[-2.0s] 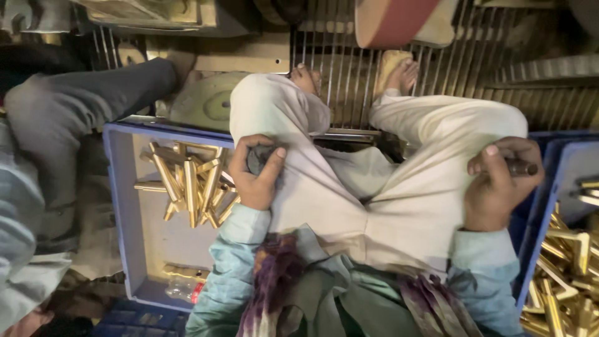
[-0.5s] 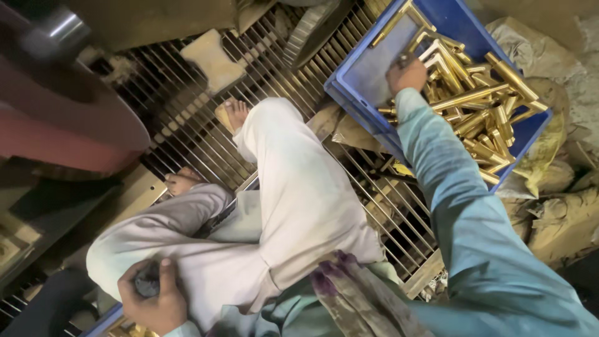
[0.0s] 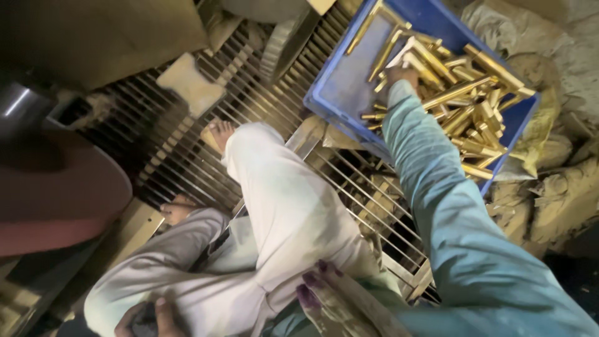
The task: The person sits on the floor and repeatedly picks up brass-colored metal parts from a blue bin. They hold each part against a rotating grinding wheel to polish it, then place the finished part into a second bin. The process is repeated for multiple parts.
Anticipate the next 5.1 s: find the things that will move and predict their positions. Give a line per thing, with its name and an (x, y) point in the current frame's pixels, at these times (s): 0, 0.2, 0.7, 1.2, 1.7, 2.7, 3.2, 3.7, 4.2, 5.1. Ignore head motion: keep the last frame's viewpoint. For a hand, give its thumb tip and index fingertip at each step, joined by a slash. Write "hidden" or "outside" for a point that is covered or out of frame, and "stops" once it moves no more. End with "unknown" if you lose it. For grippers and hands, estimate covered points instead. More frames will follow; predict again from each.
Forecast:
L-shaped brass faucet part: (386, 52) (377, 53) (309, 160) (170, 284) (157, 280) (157, 276) (164, 273) (157, 275) (164, 277) (179, 292)
black-handled holding tool: (360, 98) (355, 116) (337, 180) (238, 246) (218, 231) (217, 237) (222, 237) (219, 232) (229, 234) (227, 238)
small grey cloth pad: (143, 320) (142, 313) (159, 291) (191, 296) (178, 285) (180, 281) (186, 280) (181, 280) (165, 299) outside
left hand: (161, 296)/(145, 304) (159, 291)/(146, 299) (175, 272)/(167, 269) (167, 281)/(169, 265) (150, 277)/(152, 269) (154, 268)/(154, 262) (167, 268)/(162, 263) (158, 268)/(154, 262) (182, 272)/(159, 267) (136, 328)/(137, 321)
right hand: (382, 56)/(391, 62) (370, 51)/(373, 51) (312, 196)/(307, 181) (240, 267)/(217, 253) (223, 241)/(208, 229) (212, 247)/(208, 235) (218, 228)/(230, 242) (218, 238)/(212, 233) (223, 234)/(219, 234) (228, 246)/(221, 232)

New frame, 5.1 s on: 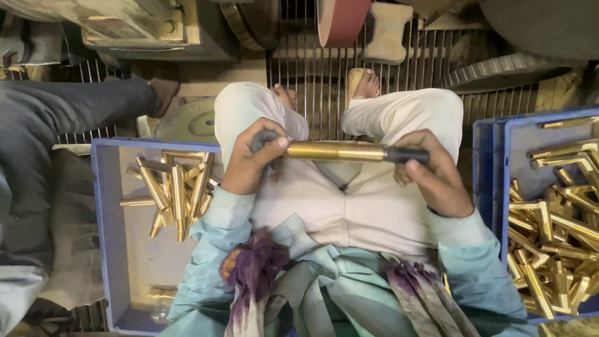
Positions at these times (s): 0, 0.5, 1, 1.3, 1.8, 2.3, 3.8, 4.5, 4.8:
L-shaped brass faucet part: (332, 152) (330, 133) (317, 79) (310, 61) (309, 67) (308, 70) (307, 64) (319, 64) (319, 66)
black-handled holding tool: (407, 155) (411, 135) (386, 74) (369, 57) (364, 63) (361, 66) (357, 64) (377, 62) (370, 64)
small grey cloth pad: (266, 143) (272, 147) (262, 100) (266, 79) (266, 84) (265, 83) (266, 78) (277, 80) (277, 79)
left hand: (283, 140)/(283, 137) (259, 122)/(280, 117) (260, 68)/(267, 77) (264, 53)/(263, 62) (261, 56)/(261, 64) (260, 55)/(261, 64) (262, 50)/(261, 61) (273, 49)/(272, 59) (274, 53)/(272, 61)
right hand: (408, 160)/(399, 147) (406, 138)/(405, 129) (382, 81)/(386, 68) (368, 65)/(371, 52) (363, 70)/(364, 57) (363, 57)/(360, 67) (362, 50)/(358, 59) (372, 64)/(376, 58) (374, 55)/(373, 62)

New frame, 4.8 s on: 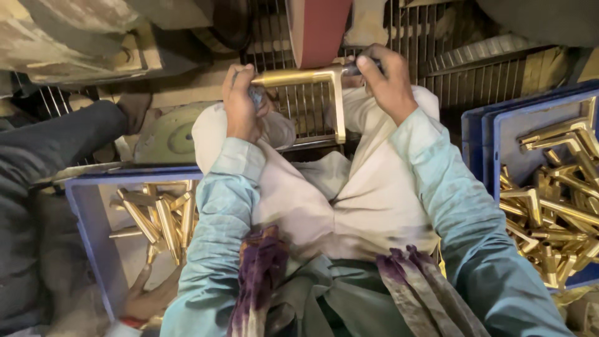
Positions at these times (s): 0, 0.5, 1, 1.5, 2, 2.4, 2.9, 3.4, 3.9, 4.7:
L-shaped brass faucet part: (299, 77) (296, 73) (292, 76) (286, 74) (287, 72) (286, 77) (322, 73) (332, 68) (336, 69) (325, 68)
black-handled holding tool: (356, 68) (351, 64) (355, 68) (341, 64) (355, 61) (344, 69) (391, 71) (400, 62) (403, 73) (391, 59)
small grey cloth pad: (256, 95) (252, 94) (245, 99) (244, 95) (245, 95) (243, 98) (272, 92) (283, 85) (283, 84) (275, 88)
left hand: (248, 67)/(248, 77) (243, 62)/(242, 75) (236, 67)/(236, 78) (236, 66)/(235, 75) (232, 64)/(236, 78) (230, 65)/(234, 77) (258, 63)/(269, 69) (269, 60)/(278, 68) (269, 61)/(277, 67) (264, 60)/(272, 68)
right hand: (359, 60)/(359, 66) (357, 50)/(354, 59) (352, 72)/(353, 61) (346, 47)/(342, 59) (353, 69)/(352, 58) (346, 57)/(347, 61) (385, 80)/(385, 65) (394, 68)/(396, 57) (392, 44)/(387, 54) (388, 64)/(388, 53)

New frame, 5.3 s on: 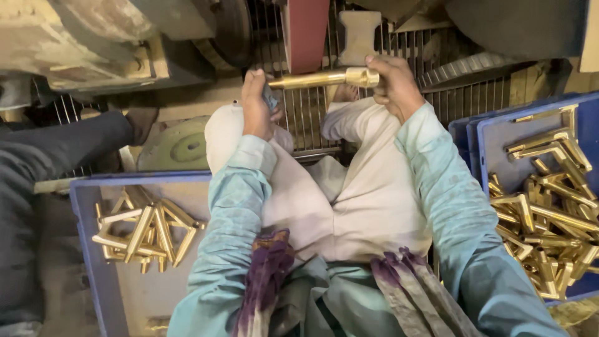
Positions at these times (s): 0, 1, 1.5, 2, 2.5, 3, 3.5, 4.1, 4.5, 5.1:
L-shaped brass faucet part: (320, 80) (307, 84) (301, 77) (301, 84) (291, 113) (232, 189) (124, 245) (140, 243) stops
black-handled holding tool: (382, 80) (355, 73) (368, 67) (356, 75) (362, 125) (340, 170) (346, 145) (355, 155) hidden hidden
small grey cloth pad: (270, 96) (263, 101) (260, 97) (258, 101) (239, 105) (150, 188) (113, 284) (178, 245) (324, 162) (319, 169)
left hand: (260, 70)/(264, 79) (253, 77)/(257, 86) (248, 71)/(255, 80) (248, 76)/(252, 85) (245, 82)/(241, 88) (170, 170)/(161, 178) (107, 271)/(108, 274) (186, 228)/(179, 231) (335, 169)/(327, 147) (334, 179)/(324, 165)
right hand: (370, 59)/(371, 69) (362, 62)/(360, 72) (364, 77)/(368, 62) (358, 68)/(359, 76) (351, 130)/(354, 112) (346, 179)/(341, 164) (351, 151)/(345, 151) (356, 158)/(354, 146) (353, 131)/(357, 128) (345, 123)/(349, 117)

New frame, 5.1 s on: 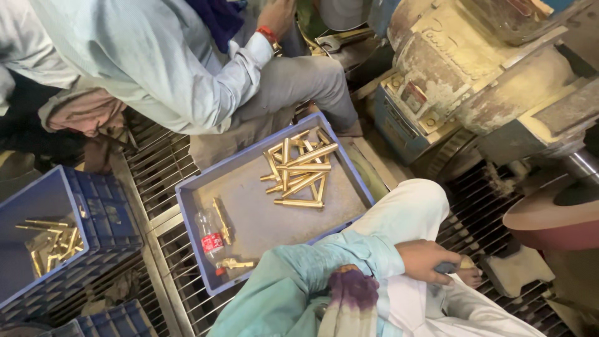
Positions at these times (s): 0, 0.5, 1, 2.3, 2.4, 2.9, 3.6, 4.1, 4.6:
L-shaped brass faucet part: hidden hidden hidden outside outside outside (434, 257) (448, 222) (447, 221)
black-handled holding tool: hidden hidden hidden hidden hidden hidden (451, 288) (479, 290) (467, 285)
small grey cloth pad: (446, 268) (442, 271) (438, 271) (425, 246) (426, 246) (423, 245) (429, 234) (433, 226) (434, 223)
left hand: (450, 286)/(452, 271) (446, 289)/(448, 274) (441, 289)/(443, 273) (432, 260)/(433, 248) (433, 260)/(433, 248) (431, 259)/(431, 249) (441, 268)/(445, 257) (452, 207)/(451, 210) (451, 207)/(449, 207)
right hand: (492, 273)/(498, 274) (497, 268)/(503, 268) (511, 254)/(520, 254) outside outside outside (433, 286)/(448, 273) (464, 288)/(485, 286) (457, 282)/(473, 277)

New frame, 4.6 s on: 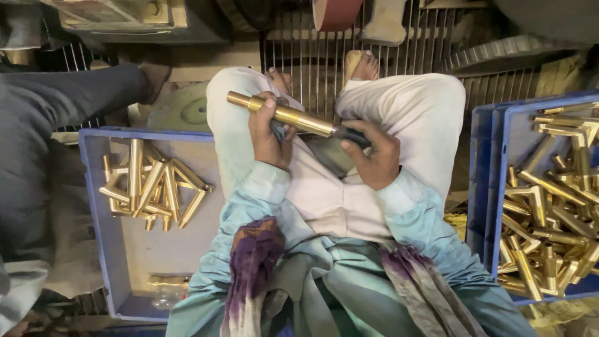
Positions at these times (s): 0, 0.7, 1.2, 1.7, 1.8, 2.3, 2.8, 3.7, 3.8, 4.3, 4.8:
L-shaped brass faucet part: (283, 113) (295, 116) (328, 140) (317, 110) (316, 88) (309, 47) (308, 52) (304, 48) (305, 46) (305, 51) (318, 41)
black-handled holding tool: (353, 137) (369, 140) (411, 158) (396, 110) (393, 86) (370, 44) (367, 51) (370, 45) (369, 43) (361, 51) (385, 37)
small grey cloth pad: (278, 128) (287, 134) (269, 141) (258, 120) (256, 107) (262, 63) (261, 68) (257, 67) (257, 65) (263, 64) (271, 57)
left hand: (268, 102)/(272, 99) (280, 111)/(286, 100) (252, 109)/(279, 112) (256, 91)/(260, 100) (253, 71)/(255, 80) (258, 33)/(258, 44) (257, 37)/(256, 46) (252, 37)/(251, 47) (252, 34)/(251, 45) (260, 36)/(259, 46) (265, 26)/(266, 36)
right hand: (346, 144)/(349, 126) (368, 140)/(354, 135) (407, 161)/(393, 151) (393, 119)/(399, 99) (391, 96)/(398, 79) (372, 53)/(375, 37) (365, 49)/(368, 42) (367, 53)/(368, 40) (372, 54)/(371, 38) (366, 39)/(364, 44) (378, 41)/(385, 33)

